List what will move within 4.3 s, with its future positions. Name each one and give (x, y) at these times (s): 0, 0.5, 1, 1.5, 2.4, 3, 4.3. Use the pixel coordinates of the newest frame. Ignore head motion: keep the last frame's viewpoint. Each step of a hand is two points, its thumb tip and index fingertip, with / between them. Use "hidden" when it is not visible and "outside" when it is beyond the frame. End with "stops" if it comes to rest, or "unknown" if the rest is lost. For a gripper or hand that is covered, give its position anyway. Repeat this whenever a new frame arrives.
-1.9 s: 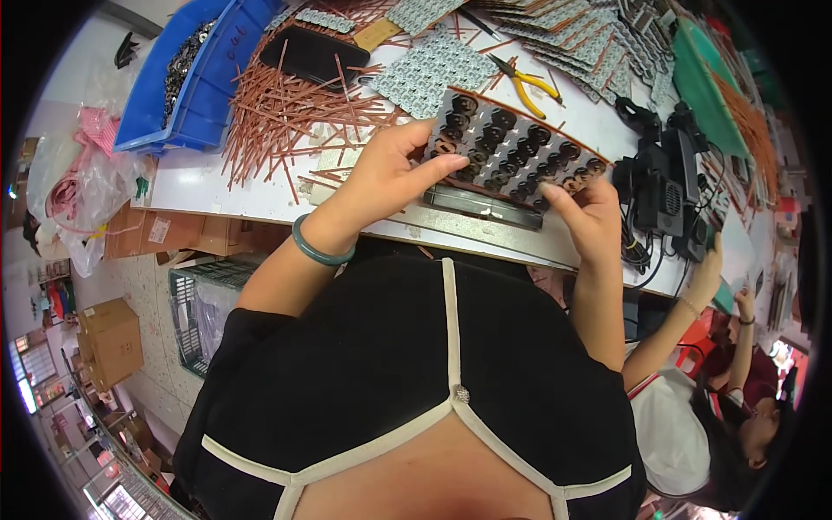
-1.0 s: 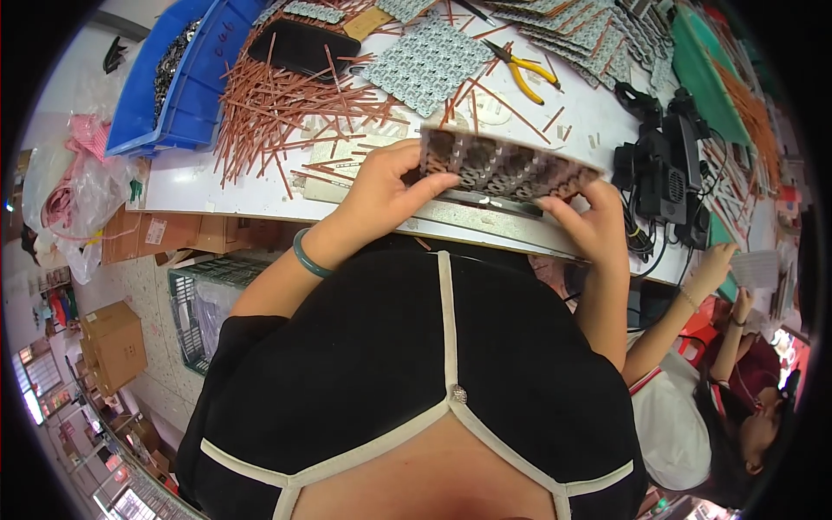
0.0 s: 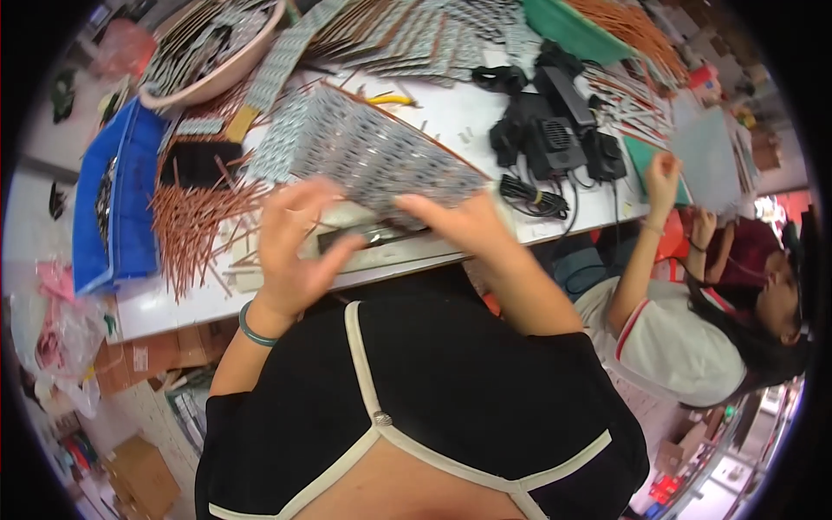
circuit board panel with round metal contacts: (377, 156) (392, 187) (384, 172) (301, 159) (294, 152) (339, 163) (344, 178)
left hand: (363, 231)/(347, 178) (340, 220)/(338, 206) (342, 198)/(335, 203) (258, 194)/(260, 169) (256, 184)/(263, 163) (303, 209)/(297, 178) (322, 220)/(317, 190)
right hand: (399, 209)/(399, 176) (432, 208)/(429, 189) (426, 197)/(422, 183) (425, 223)/(424, 209) (457, 140)/(458, 128) (398, 185)/(394, 155) (402, 188)/(397, 164)

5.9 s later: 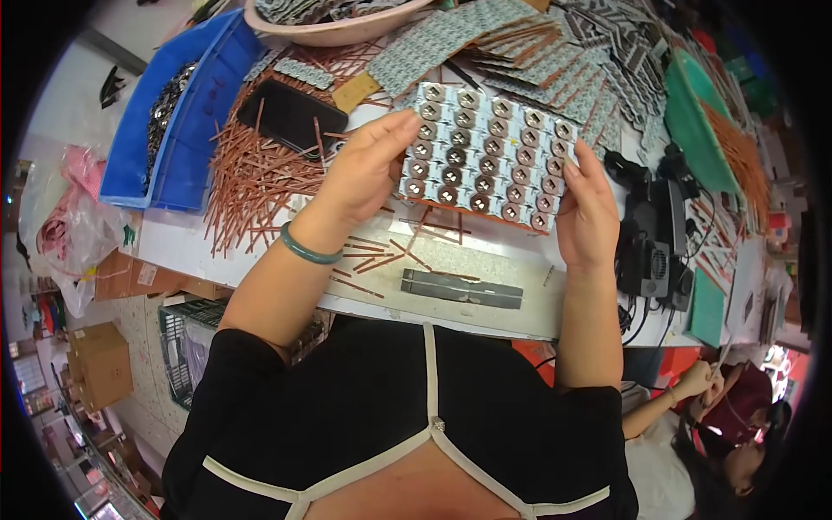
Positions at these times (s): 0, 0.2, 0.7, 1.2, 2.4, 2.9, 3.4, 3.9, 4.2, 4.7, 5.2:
circuit board panel with round metal contacts: (489, 156) (497, 157) (601, 100) (611, 70) stops
left hand: (418, 122)/(440, 122) (418, 123)/(441, 118) (429, 181)/(434, 132) (421, 183)/(421, 125) (417, 183)/(422, 138) stops
right hand: (572, 170)/(564, 139) (581, 169)/(570, 139) (624, 134)/(619, 130) (682, 198)/(680, 183) (659, 136)/(662, 135) (739, 236)/(732, 231) (726, 244)/(721, 254) (722, 149)/(719, 173) (716, 183)/(712, 189) (705, 207)/(706, 205) (681, 173)/(681, 172)

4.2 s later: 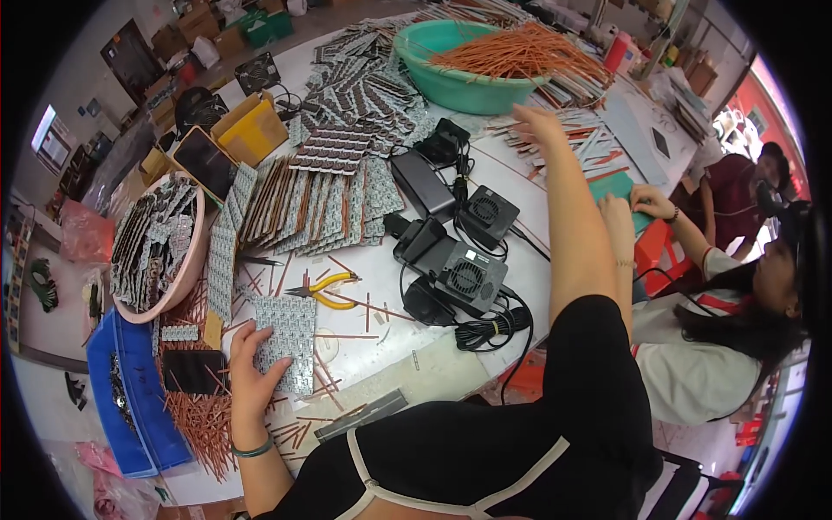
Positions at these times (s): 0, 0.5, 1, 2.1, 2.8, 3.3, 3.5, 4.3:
circuit board panel with round metal contacts: (283, 343) (283, 343) (283, 343) (283, 343) (283, 343) (280, 352) (253, 336) (316, 382)
left hand: (285, 364)/(268, 334) (285, 363)/(268, 335) (284, 366)/(268, 337) (286, 364)/(273, 335) (286, 361)/(273, 334) (266, 362)/(233, 324) (230, 345)/(215, 318) (311, 418)/(311, 401)
right hand: (520, 104)/(526, 109) (533, 131)/(534, 128) (490, 132)/(491, 129) (526, 151)/(523, 135) (566, 165)/(568, 157) (500, 257)/(482, 226) (456, 334)/(429, 303) (393, 394)/(370, 324)

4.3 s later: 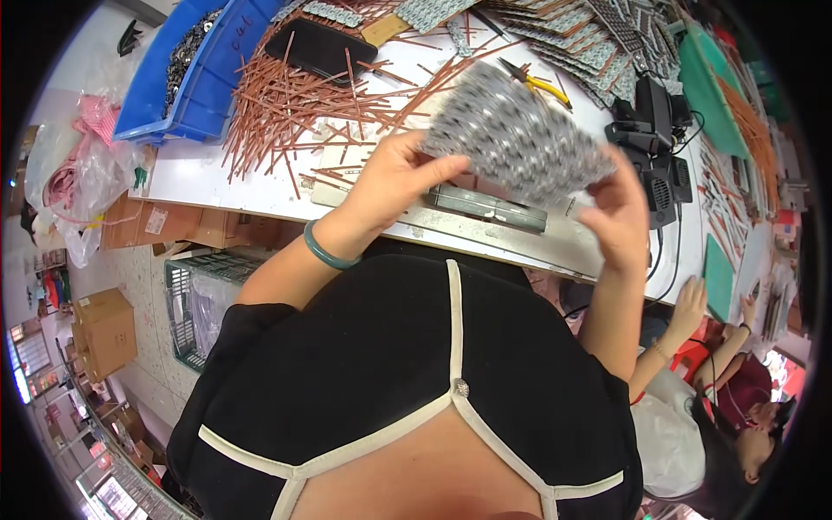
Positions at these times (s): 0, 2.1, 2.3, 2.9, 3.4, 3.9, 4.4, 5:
circuit board panel with round metal contacts: (512, 135) (545, 96) (539, 100) (529, 104) (506, 93) (513, 130) (512, 129) (505, 131)
left hand: (464, 162)/(471, 149) (485, 51)/(525, 60) (497, 58)/(517, 59) (532, 111)/(529, 81) (499, 102)/(501, 78) (484, 153)/(500, 120) (481, 135)/(497, 109) (476, 143)/(492, 112)
right hand: (590, 207)/(600, 142) (564, 105)/(559, 82) (565, 107)/(553, 81) (556, 91)/(537, 83) (521, 128)/(531, 109) (519, 151)/(538, 112) (514, 149)/(526, 123) (521, 156)/(533, 128)

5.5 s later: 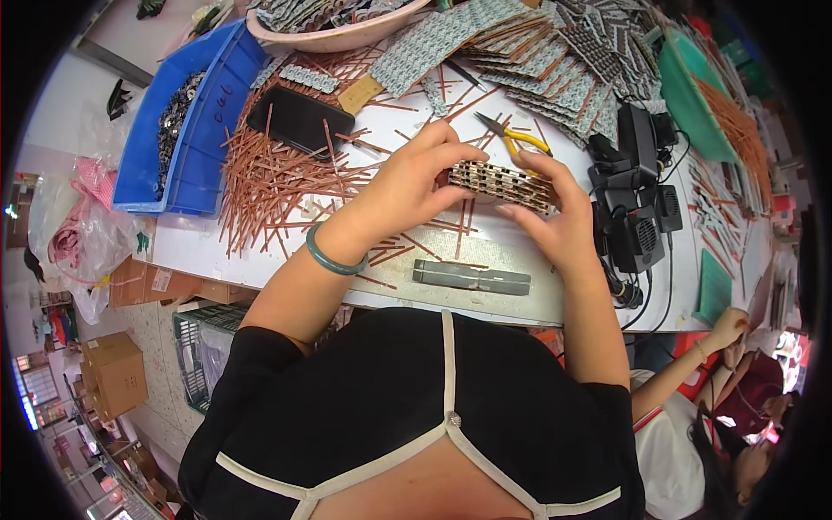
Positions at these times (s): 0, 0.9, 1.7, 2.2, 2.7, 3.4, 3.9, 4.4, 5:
circuit board panel with round metal contacts: (591, 51) (591, 51) (591, 51) (591, 51) (583, 39) (522, 216) (493, 249) (488, 224) (496, 237)
circuit board panel with round metal contacts: (503, 186) (502, 235) (508, 218) (546, 170) hidden hidden hidden hidden hidden
left hand: (461, 192)/(482, 159) (507, 201)/(524, 249) (500, 189)/(508, 234) (470, 157)/(475, 152) (486, 218)/(490, 187) (479, 181)/(494, 148) (442, 266)/(438, 241) (438, 248)/(432, 232) (437, 262)/(429, 253)
right hand: (510, 206)/(523, 162) (528, 191)/(514, 198) (571, 170)/(516, 167) (574, 160)/(573, 147) (585, 51)/(614, 38) (593, 253)/(592, 230) (524, 281)/(529, 267) (521, 262)/(527, 242) (524, 270)/(529, 251)

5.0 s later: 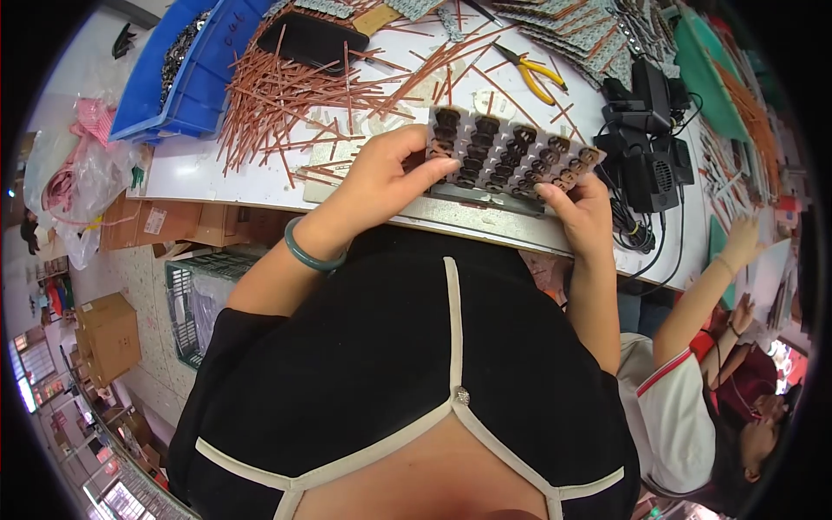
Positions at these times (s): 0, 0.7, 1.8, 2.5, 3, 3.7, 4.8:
circuit board panel with round metal contacts: (510, 156) (520, 158) (507, 146) (415, 75) (411, 63) (415, 61) (464, 78)
left hand: (449, 170)/(441, 162) (452, 170)/(444, 137) (449, 150)/(435, 161) (371, 105)/(395, 101) (360, 96)/(383, 97) (366, 99)/(383, 91) (401, 122)/(423, 117)
right hand: (538, 194)/(543, 176) (562, 184)/(558, 169) (543, 168)/(541, 157) (437, 134)/(438, 133) (443, 88)/(429, 105) (471, 65)/(467, 96) (548, 56)/(526, 79)

